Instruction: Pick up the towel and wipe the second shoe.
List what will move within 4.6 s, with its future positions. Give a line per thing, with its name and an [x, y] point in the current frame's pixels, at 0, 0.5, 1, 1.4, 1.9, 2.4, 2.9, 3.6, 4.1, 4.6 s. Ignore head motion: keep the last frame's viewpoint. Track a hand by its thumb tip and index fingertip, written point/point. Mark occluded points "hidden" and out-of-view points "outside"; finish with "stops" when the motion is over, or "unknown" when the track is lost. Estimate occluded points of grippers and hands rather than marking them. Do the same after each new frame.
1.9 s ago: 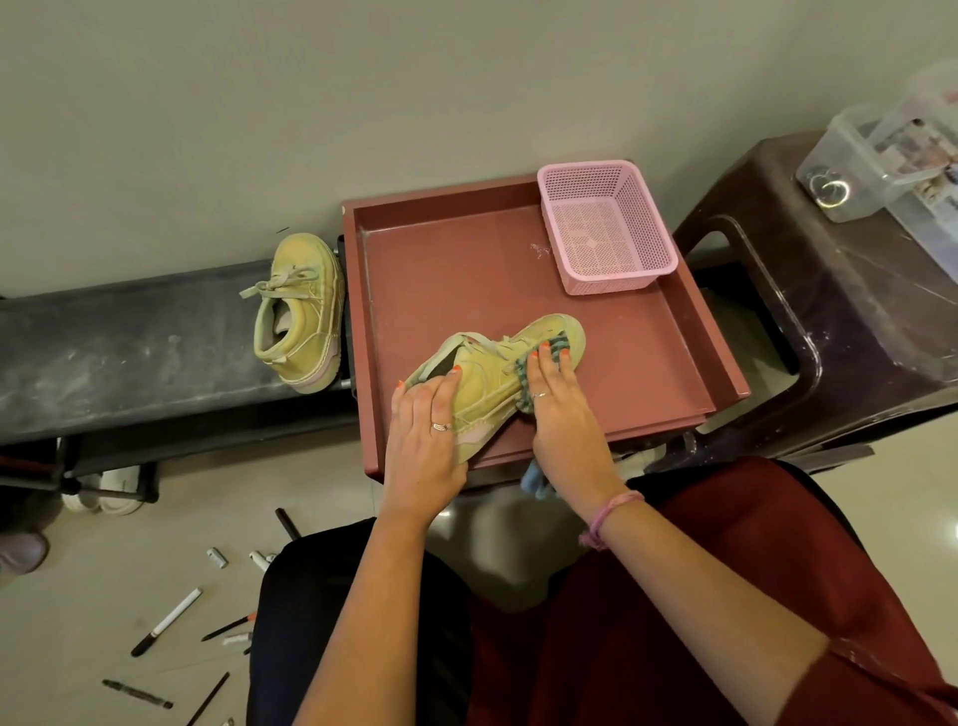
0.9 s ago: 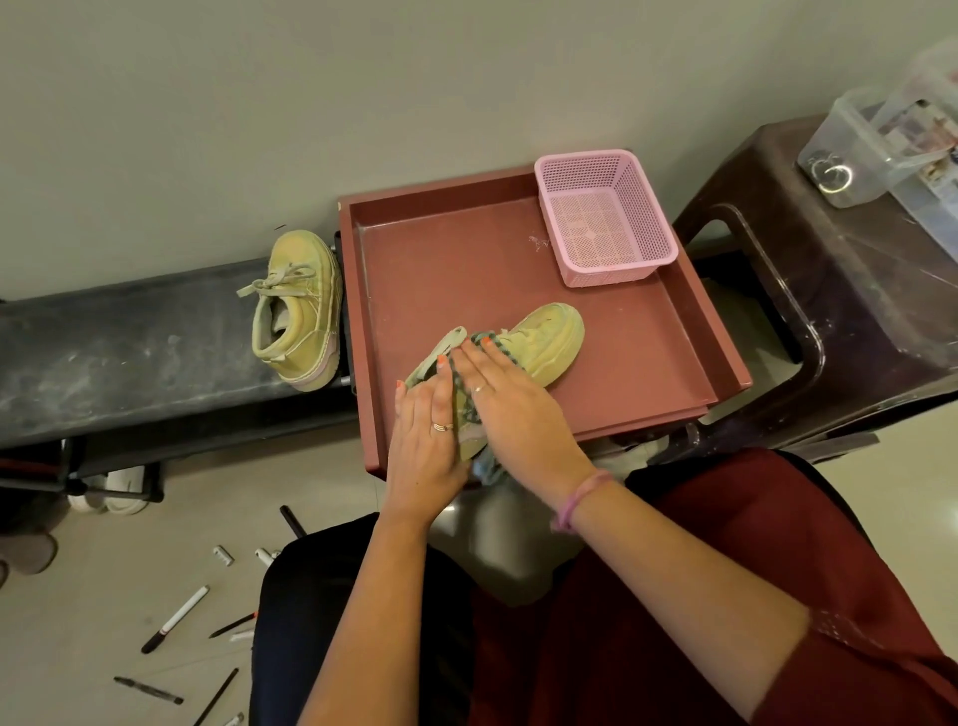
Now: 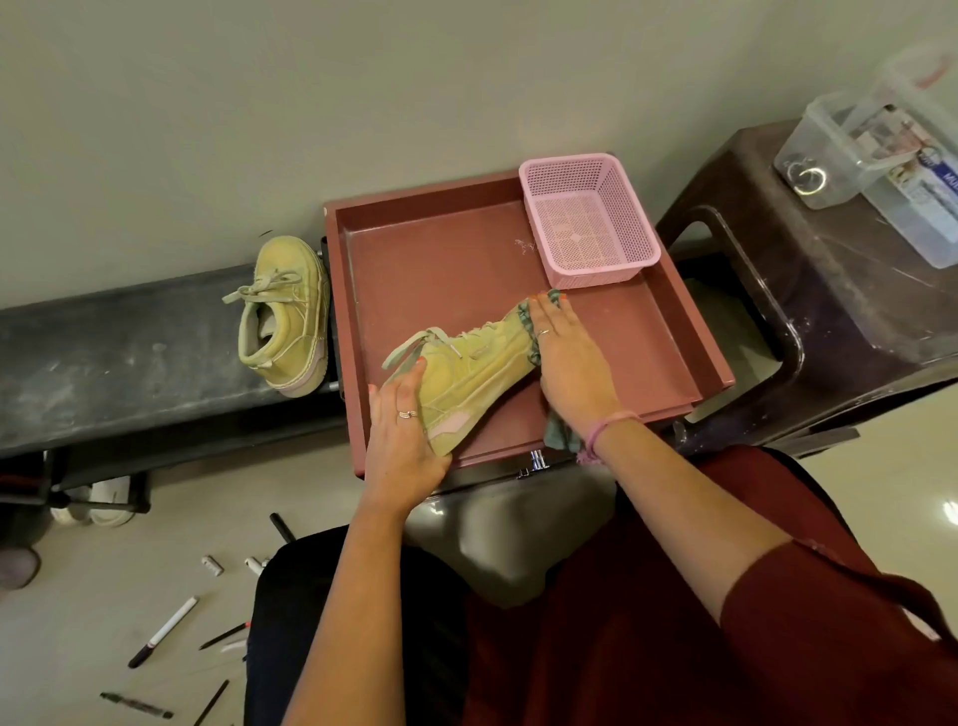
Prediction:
yellow lace-up sneaker: [470, 370] [469, 366] [470, 362] [478, 374] [477, 381] [476, 382] [475, 382] [481, 383] [478, 378] [494, 381]
green striped towel: [542, 347] [558, 405] [555, 406] [559, 368] [562, 364] [586, 395] [546, 361] [570, 366] [572, 405] [586, 423]
left hand: [445, 449]/[420, 358] [441, 434]/[403, 355] [451, 403]/[401, 341] [443, 420]/[416, 348] [443, 425]/[421, 352] [444, 423]/[421, 352] [443, 424]/[422, 353] [444, 425]/[423, 355] [446, 419]/[421, 352] [446, 415]/[427, 338]
right hand: [559, 345]/[541, 289] [572, 366]/[552, 296] [574, 371]/[551, 300] [569, 403]/[557, 327] [564, 416]/[558, 347] [613, 370]/[607, 325] [545, 394]/[528, 351] [572, 405]/[539, 352] [581, 382]/[556, 332] [596, 406]/[562, 344]

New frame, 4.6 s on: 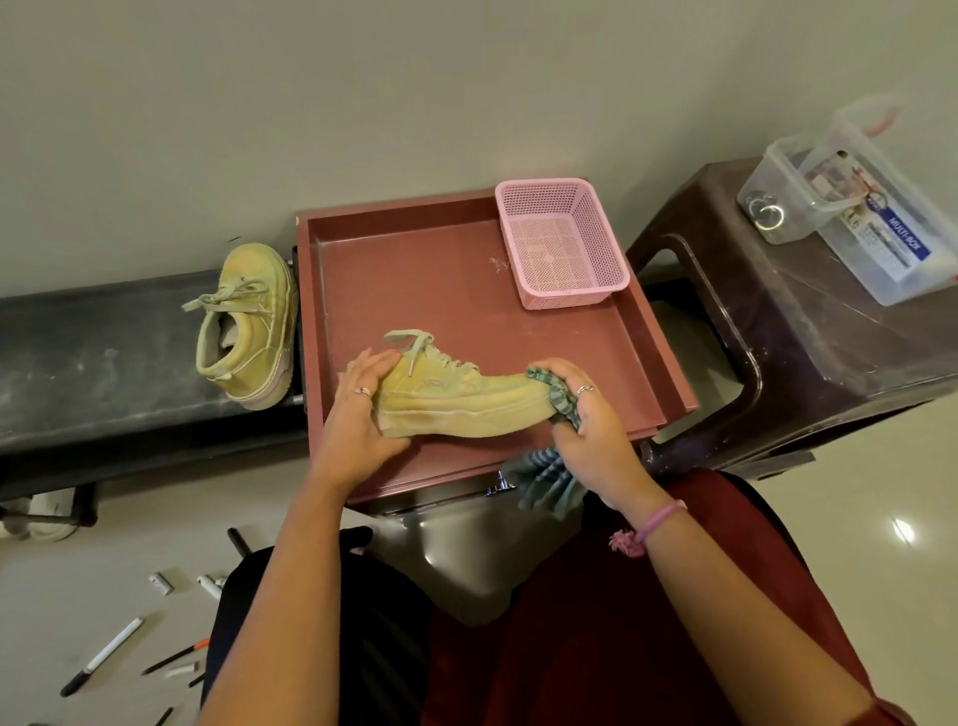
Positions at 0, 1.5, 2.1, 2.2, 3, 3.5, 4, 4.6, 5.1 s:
yellow lace-up sneaker: [461, 401] [399, 427] [386, 423] [382, 422] [392, 425] [395, 424] [396, 420] [376, 415] [367, 413]
green striped towel: [551, 446] [469, 382] [416, 459] [412, 456] [416, 488] [418, 477] [439, 455] [439, 488] [421, 468]
left hand: [412, 434]/[396, 355] [393, 472]/[392, 450] [380, 469]/[375, 441] [377, 469]/[372, 441] [385, 476]/[377, 445] [387, 476]/[380, 446] [390, 474]/[378, 446] [372, 468]/[373, 443] [369, 466]/[373, 440]
right hand: [562, 429]/[529, 367] [484, 399]/[455, 370] [451, 452]/[402, 442] [439, 453]/[397, 438] [451, 485]/[401, 449] [447, 475]/[397, 440] [484, 466]/[421, 418] [471, 491]/[422, 423] [457, 481]/[399, 429]

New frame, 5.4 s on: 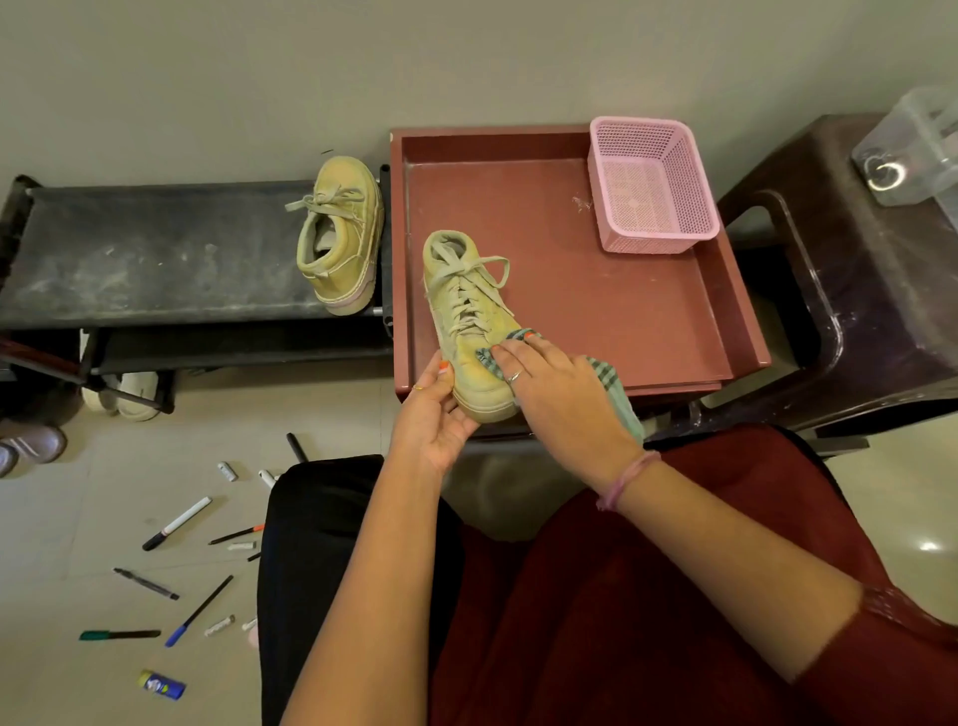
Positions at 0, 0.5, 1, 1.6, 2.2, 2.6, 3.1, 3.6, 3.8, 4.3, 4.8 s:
yellow lace-up sneaker: [470, 323] [469, 319] [462, 307] [451, 312] [447, 306] [452, 310] stops
green striped towel: [557, 368] [512, 372] [504, 367] [500, 361] [483, 360] [481, 342] [519, 386] [459, 331] [460, 331] [460, 346] [473, 364]
left hand: [459, 370]/[461, 349] [456, 365]/[458, 347] [452, 356]/[459, 339] [429, 359]/[443, 342] [486, 386]/[409, 332] [482, 395]/[420, 329] [478, 397]/[412, 328] [477, 390]/[418, 329] [477, 390]/[429, 329] [483, 388]/[434, 328] [468, 387]/[418, 337]
right hand: [524, 388]/[503, 354] [528, 380]/[488, 337] [514, 413]/[478, 369] [534, 387]/[479, 309] [517, 394]/[468, 317] [495, 347]/[449, 318] [521, 336]/[488, 306] [489, 348]/[449, 331] [481, 345]/[451, 340] [490, 361]/[448, 332] [501, 371]/[469, 331]

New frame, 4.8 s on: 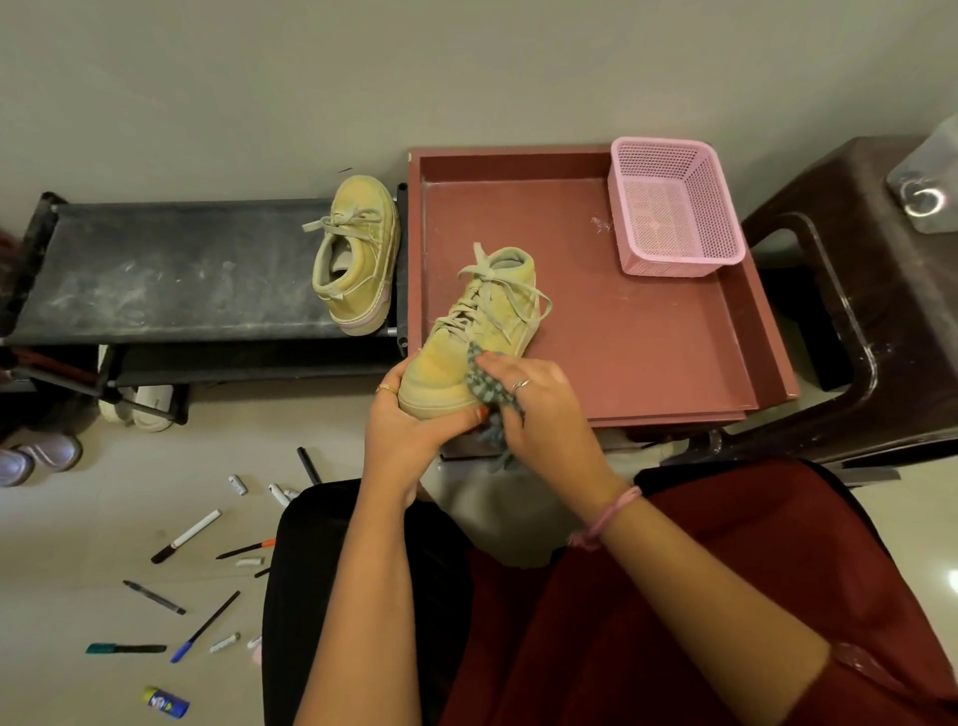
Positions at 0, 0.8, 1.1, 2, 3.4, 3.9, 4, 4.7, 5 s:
yellow lace-up sneaker: [473, 331] [474, 333] [476, 328] [495, 335] [513, 330] stops
green striped towel: [489, 394] [497, 339] [491, 428] [540, 368] [570, 325] [554, 355] [544, 319] [531, 347] [575, 319]
left hand: [484, 418]/[434, 364] [484, 418]/[436, 364] [475, 413]/[435, 367] [488, 412]/[454, 374] [516, 397]/[458, 345] [517, 400]/[460, 352] [515, 400]/[459, 351] [514, 402]/[461, 365] [515, 405]/[460, 369]
right hand: [519, 401]/[486, 361] [512, 336]/[496, 304] [513, 398]/[464, 369] [562, 369]/[544, 325] [563, 286]/[559, 255] [539, 316]/[534, 286] [543, 302]/[538, 271] [539, 344]/[526, 314] [575, 282]/[578, 261]

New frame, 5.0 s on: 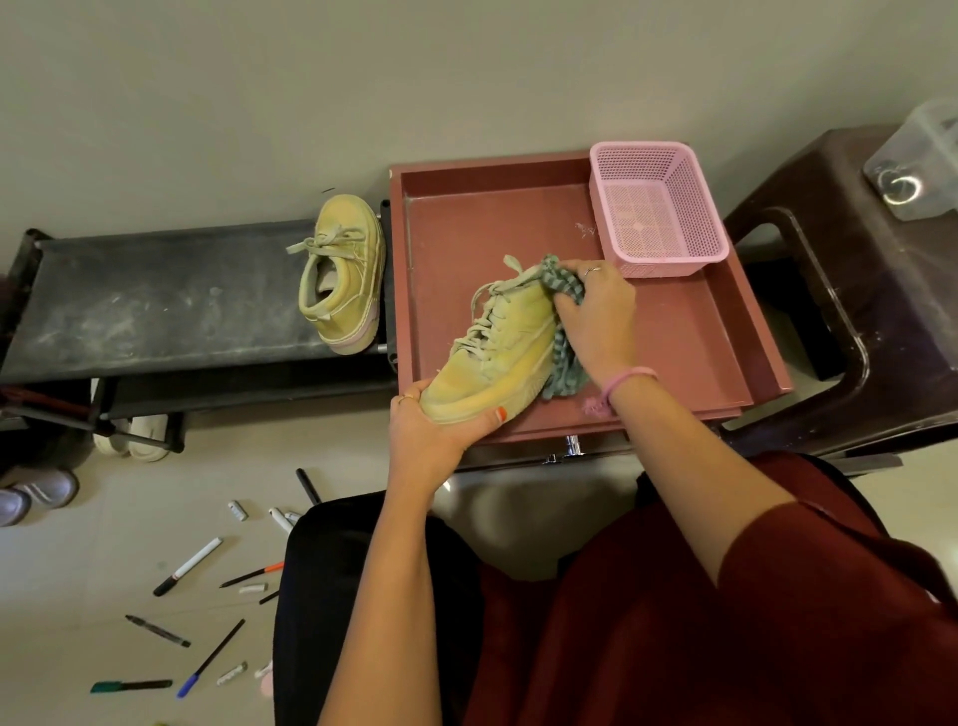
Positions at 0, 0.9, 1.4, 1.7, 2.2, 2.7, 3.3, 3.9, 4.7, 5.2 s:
yellow lace-up sneaker: [495, 344] [498, 349] [504, 349] [510, 351] [532, 354] [533, 346] [528, 345] [527, 339] stops
green striped towel: [563, 326] [513, 322] [554, 372] [563, 405] [579, 397] [575, 380] [564, 371] [549, 385] [552, 363] [548, 333]
left hand: [506, 417]/[450, 383] [512, 417]/[452, 382] [510, 418]/[456, 384] [507, 420]/[460, 390] [515, 416]/[478, 389] [512, 400]/[473, 390] [501, 396]/[462, 390] [495, 382]/[442, 361] [508, 374]/[477, 357] [518, 372]/[479, 351]
right hand: [560, 289]/[562, 268] [537, 334]/[513, 311] [576, 351]/[550, 328] [582, 371]/[560, 339] [590, 373]/[579, 335] [578, 372]/[572, 336] [568, 358]/[554, 326] [565, 387]/[553, 346] [571, 378]/[561, 345] [562, 339]/[553, 312]

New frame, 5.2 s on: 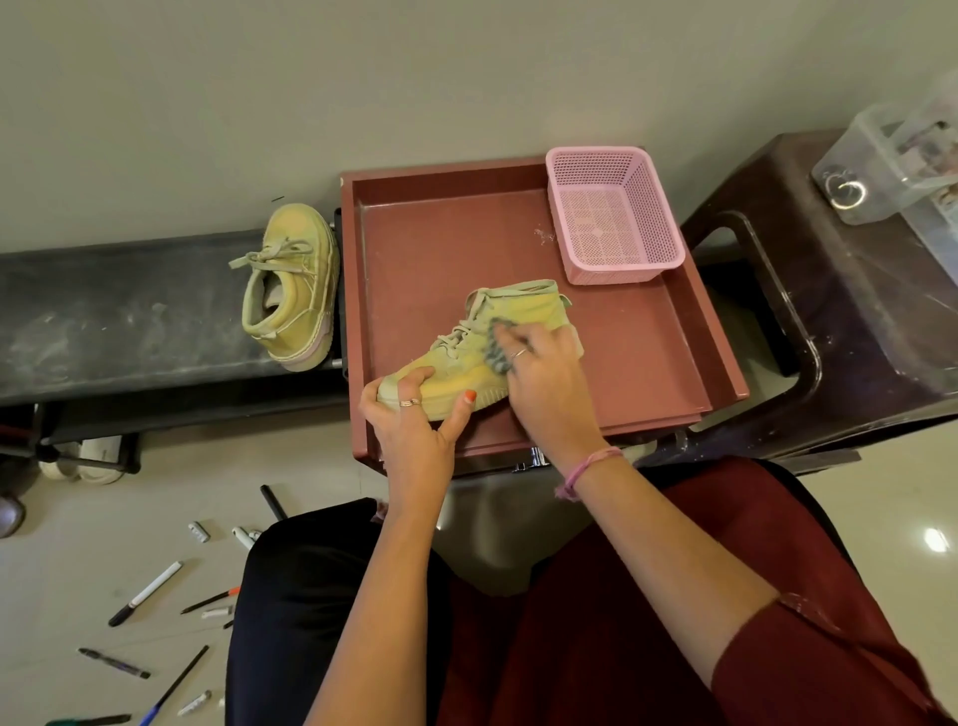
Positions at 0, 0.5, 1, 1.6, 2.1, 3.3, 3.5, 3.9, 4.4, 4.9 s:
yellow lace-up sneaker: [484, 353] [483, 356] [477, 357] [484, 358] [485, 360] [494, 344] [497, 337] [502, 339] [485, 337] [492, 354]
green striped towel: [501, 347] [498, 336] [523, 324] [507, 360] [528, 371] [588, 382] [582, 381] [558, 377] [557, 330] [596, 325]
left hand: [469, 389]/[431, 367] [470, 394]/[423, 364] [469, 397]/[424, 368] [466, 401]/[421, 374] [462, 404]/[418, 378] [510, 416]/[454, 294] [524, 393]/[486, 267] [526, 390]/[498, 283] [503, 399]/[479, 292] [509, 418]/[493, 304]
right hand: [516, 353]/[506, 325] [519, 336]/[506, 313] [546, 303]/[528, 277] [527, 365]/[504, 333] [554, 387]/[532, 344] [606, 345]/[596, 298] [606, 346]/[592, 300] [555, 407]/[527, 367] [581, 350]/[548, 293] [572, 375]/[550, 307]

